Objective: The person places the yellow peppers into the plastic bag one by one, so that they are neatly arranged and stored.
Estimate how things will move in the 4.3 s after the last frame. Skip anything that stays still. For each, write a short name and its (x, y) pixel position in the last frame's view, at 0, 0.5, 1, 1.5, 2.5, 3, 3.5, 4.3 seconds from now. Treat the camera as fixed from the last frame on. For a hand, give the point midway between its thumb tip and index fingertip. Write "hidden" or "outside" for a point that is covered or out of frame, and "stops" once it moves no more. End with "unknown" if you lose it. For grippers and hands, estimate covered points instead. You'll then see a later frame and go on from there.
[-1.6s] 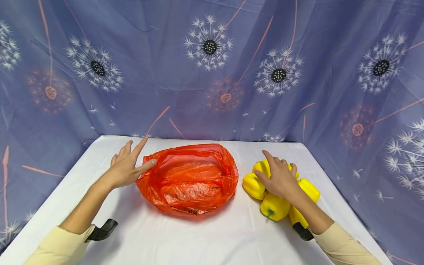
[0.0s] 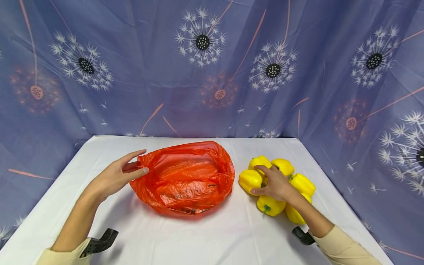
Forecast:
yellow bell pepper: (250, 181) (250, 181) (249, 173) (242, 159) (198, 162) (177, 170) (173, 173) (171, 175)
right hand: (254, 181) (253, 180) (252, 172) (244, 158) (199, 160) (177, 169) (173, 172) (172, 176)

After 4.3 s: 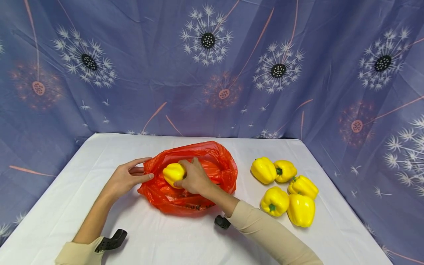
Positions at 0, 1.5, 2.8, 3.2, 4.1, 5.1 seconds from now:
yellow bell pepper: (274, 202) (274, 202) (274, 202) (274, 202) (275, 200) (269, 193)
left hand: (150, 168) (159, 191) (161, 193) stops
right hand: (175, 175) (176, 175) (201, 163) (241, 161) (273, 198) (269, 195)

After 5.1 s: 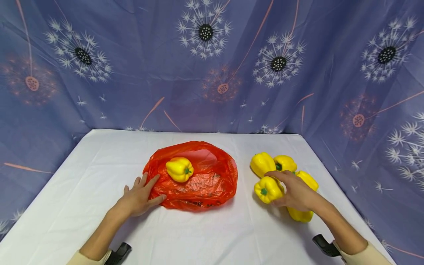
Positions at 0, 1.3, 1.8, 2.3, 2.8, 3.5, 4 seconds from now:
yellow bell pepper: (268, 190) (206, 161) (203, 153) (203, 157) (201, 159) stops
right hand: (269, 191) (207, 162) (204, 152) (204, 155) (203, 158) stops

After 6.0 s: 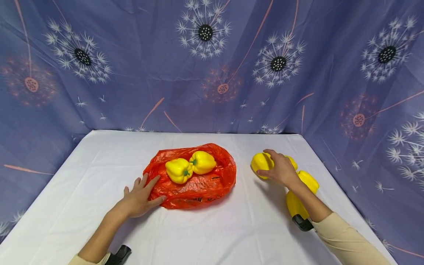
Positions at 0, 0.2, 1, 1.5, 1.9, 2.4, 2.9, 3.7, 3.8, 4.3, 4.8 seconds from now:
yellow bell pepper: (262, 166) (262, 165) (261, 165) (261, 165) (261, 165) (261, 164) (260, 165) (254, 158) (248, 155) (217, 161) (206, 171)
right hand: (262, 162) (263, 163) (261, 163) (260, 162) (260, 162) (259, 162) (260, 162) (256, 155) (249, 152) (218, 160) (205, 170)

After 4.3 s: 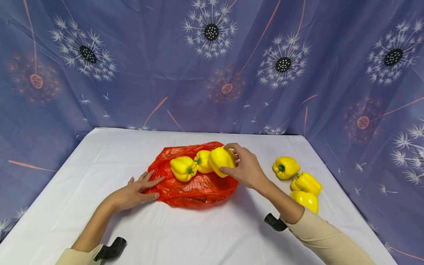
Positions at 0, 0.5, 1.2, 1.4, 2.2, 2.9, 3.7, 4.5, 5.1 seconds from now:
yellow bell pepper: (221, 161) (211, 171) (207, 181) (207, 180) (208, 180) (218, 174) (219, 175) stops
right hand: (222, 160) (210, 170) (206, 182) (206, 181) (209, 180) (219, 175) (223, 170) (269, 155) (301, 170)

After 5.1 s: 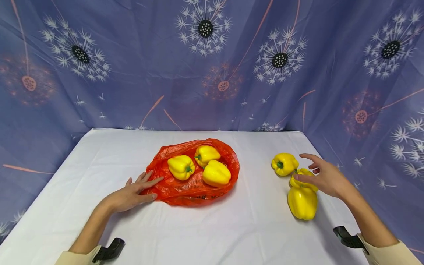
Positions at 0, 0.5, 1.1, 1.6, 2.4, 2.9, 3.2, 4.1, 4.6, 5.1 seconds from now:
yellow bell pepper: (302, 202) (302, 202) (302, 203) (296, 199) (250, 169) (205, 165) (194, 175) (187, 166) (187, 166) (189, 170)
right hand: (299, 166) (306, 188) (301, 193) (297, 193) (252, 163) (205, 162) (193, 172) (185, 165) stops

